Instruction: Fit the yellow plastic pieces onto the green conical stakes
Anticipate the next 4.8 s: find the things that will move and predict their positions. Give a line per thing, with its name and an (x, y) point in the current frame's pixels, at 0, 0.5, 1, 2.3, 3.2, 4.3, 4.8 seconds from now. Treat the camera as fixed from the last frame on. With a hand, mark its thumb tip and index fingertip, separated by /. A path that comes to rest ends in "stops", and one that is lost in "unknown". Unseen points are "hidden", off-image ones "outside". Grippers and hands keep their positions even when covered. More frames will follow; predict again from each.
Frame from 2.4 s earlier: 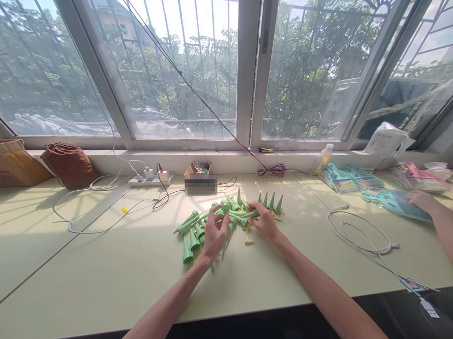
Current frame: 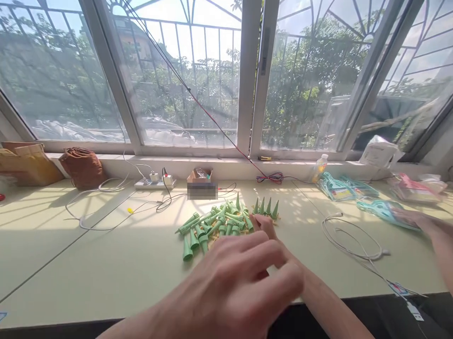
green conical stake: (248, 222) (249, 223) (249, 222) (240, 227) stops
small yellow plastic piece: (246, 246) (246, 246) (246, 246) (246, 246) (242, 235) (243, 224) (242, 224)
right hand: (250, 217)/(256, 230) (251, 217)/(258, 230) (250, 217)/(259, 230) (245, 235)/(249, 240) (244, 238)/(245, 241) (245, 224)/(244, 224) (243, 227)/(243, 226)

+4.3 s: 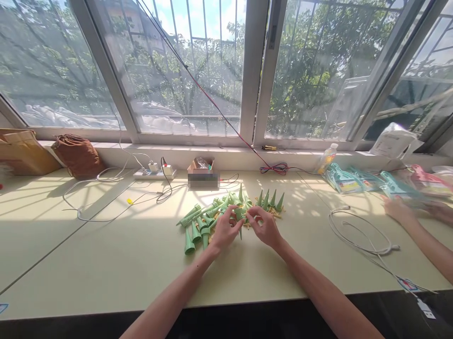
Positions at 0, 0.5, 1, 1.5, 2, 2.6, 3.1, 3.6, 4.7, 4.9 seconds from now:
right hand: (248, 215)/(247, 215) (246, 218)/(246, 218) (247, 216)/(246, 216) (247, 215)/(246, 217) (245, 215)/(243, 211) (245, 215)/(247, 225) (246, 214)/(250, 227) (247, 213)/(251, 227) (243, 218)/(240, 220) (243, 218)/(241, 222)

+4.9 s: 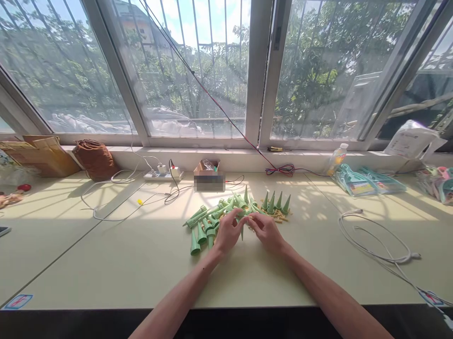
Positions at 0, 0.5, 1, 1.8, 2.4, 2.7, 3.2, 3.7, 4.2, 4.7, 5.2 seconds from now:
left hand: (247, 217)/(244, 214) (247, 216)/(246, 215) (252, 223)/(248, 213) (252, 225)/(249, 215) (247, 217)/(247, 214) (246, 216)/(246, 213) (246, 216)/(246, 216) (247, 217)/(247, 217) (247, 218)/(248, 216) (254, 227)/(249, 211) (252, 226)/(248, 214)
right hand: (248, 219)/(246, 223) (250, 217)/(249, 224) (252, 217)/(254, 229) (251, 217)/(259, 234) (250, 217)/(250, 217) (249, 220)/(248, 215) (249, 220)/(248, 220) (250, 219)/(251, 225) (251, 218)/(257, 228) (253, 216)/(261, 228) (250, 218)/(260, 230)

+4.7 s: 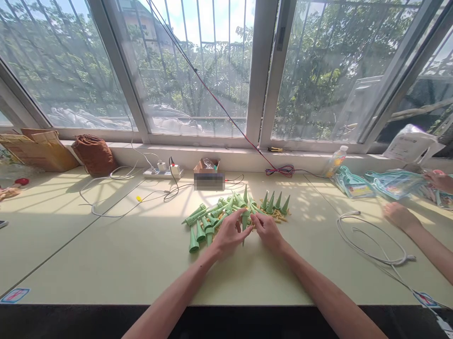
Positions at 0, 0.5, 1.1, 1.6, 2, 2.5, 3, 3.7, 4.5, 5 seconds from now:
left hand: (253, 227)/(248, 211) (251, 225)/(247, 214) (248, 227)/(248, 213) (249, 226)/(248, 213) (249, 227)/(249, 214) (250, 226)/(249, 215) (251, 225)/(248, 216) (251, 224)/(248, 216) (250, 223)/(248, 215) (248, 218)/(245, 214)
right hand: (252, 215)/(260, 227) (249, 218)/(258, 230) (247, 221)/(253, 232) (248, 219)/(254, 231) (247, 219)/(256, 233) (248, 218)/(255, 233) (249, 217)/(258, 231) (250, 217)/(258, 231) (252, 214)/(253, 231) (250, 218)/(251, 233)

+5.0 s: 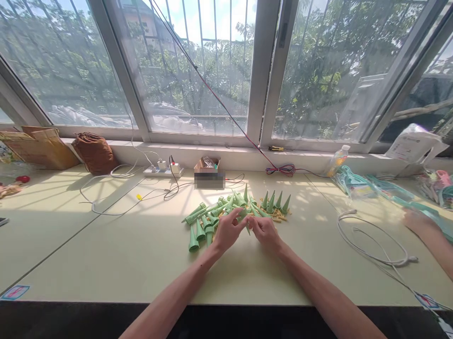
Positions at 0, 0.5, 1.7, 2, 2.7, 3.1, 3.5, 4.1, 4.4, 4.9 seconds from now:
green conical stake: (246, 221) (246, 222) (244, 225) (244, 224) (246, 216) (246, 216) (248, 216) (251, 219) (254, 213) (250, 223)
left hand: (248, 218)/(245, 213) (247, 216)/(246, 216) (245, 215)/(246, 221) (246, 215)/(247, 220) (242, 207)/(246, 232) (245, 210)/(250, 225) (249, 215)/(251, 215) (246, 220)/(254, 211) (248, 217)/(251, 209) (250, 217)/(245, 229)
right hand: (250, 217)/(251, 232) (250, 218)/(248, 219) (249, 218)/(259, 231) (249, 217)/(258, 231) (254, 215)/(256, 226) (255, 216)/(255, 226) (256, 214)/(259, 225) (255, 213)/(262, 226) (261, 207)/(262, 220) (255, 213)/(258, 225)

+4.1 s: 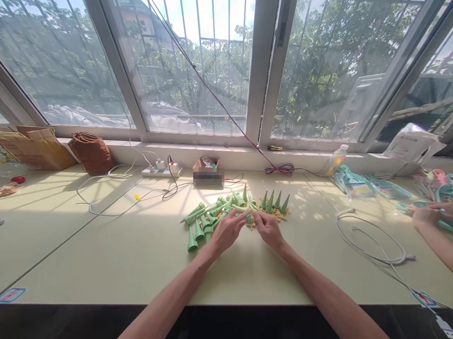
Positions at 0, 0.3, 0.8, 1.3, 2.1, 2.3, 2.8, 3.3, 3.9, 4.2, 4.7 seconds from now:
left hand: (245, 220)/(253, 211) (247, 217)/(250, 208) (249, 217)/(244, 229) (252, 224)/(245, 229) (244, 210)/(244, 223) (248, 214)/(246, 223) (250, 220)/(250, 219) (246, 213)/(248, 212) (249, 217)/(245, 225) (249, 219)/(244, 224) (253, 226)/(247, 222)

